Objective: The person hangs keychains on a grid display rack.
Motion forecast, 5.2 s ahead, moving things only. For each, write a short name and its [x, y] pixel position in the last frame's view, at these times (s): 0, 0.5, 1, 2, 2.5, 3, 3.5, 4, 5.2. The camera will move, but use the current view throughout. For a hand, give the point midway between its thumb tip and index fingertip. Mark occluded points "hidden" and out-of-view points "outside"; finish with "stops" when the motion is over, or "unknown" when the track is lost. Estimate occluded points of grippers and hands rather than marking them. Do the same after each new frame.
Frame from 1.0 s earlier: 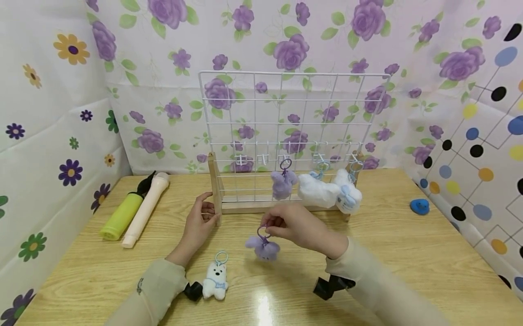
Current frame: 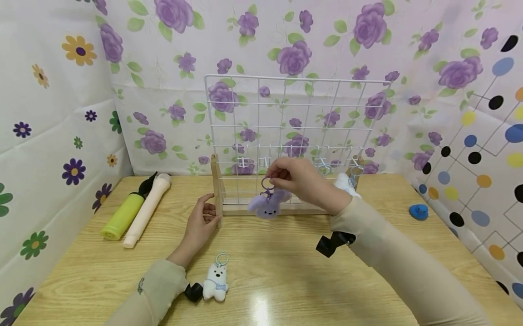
purple plush bunny keychain: [268, 206] [267, 195] [265, 194] [265, 191] stops
right hand: [265, 180] [266, 169] [263, 167] [265, 167] [268, 161] [267, 174] [256, 204] [244, 226] [222, 254]

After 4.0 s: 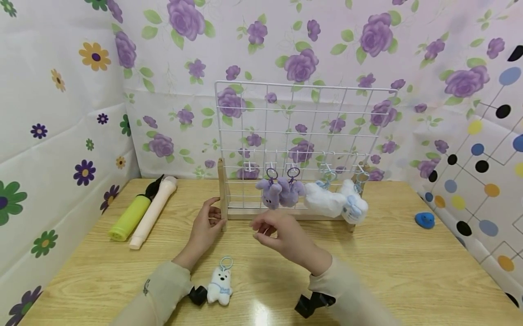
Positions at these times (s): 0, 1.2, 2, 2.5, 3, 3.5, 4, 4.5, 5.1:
white plush dog keychain: [220, 285] [220, 285] [220, 286] [220, 288] [220, 287] [229, 279] [241, 259] [251, 237] [251, 210]
right hand: [250, 229] [228, 257] [224, 261] [226, 261] [229, 258] [232, 249] [240, 232] [250, 210] [251, 185]

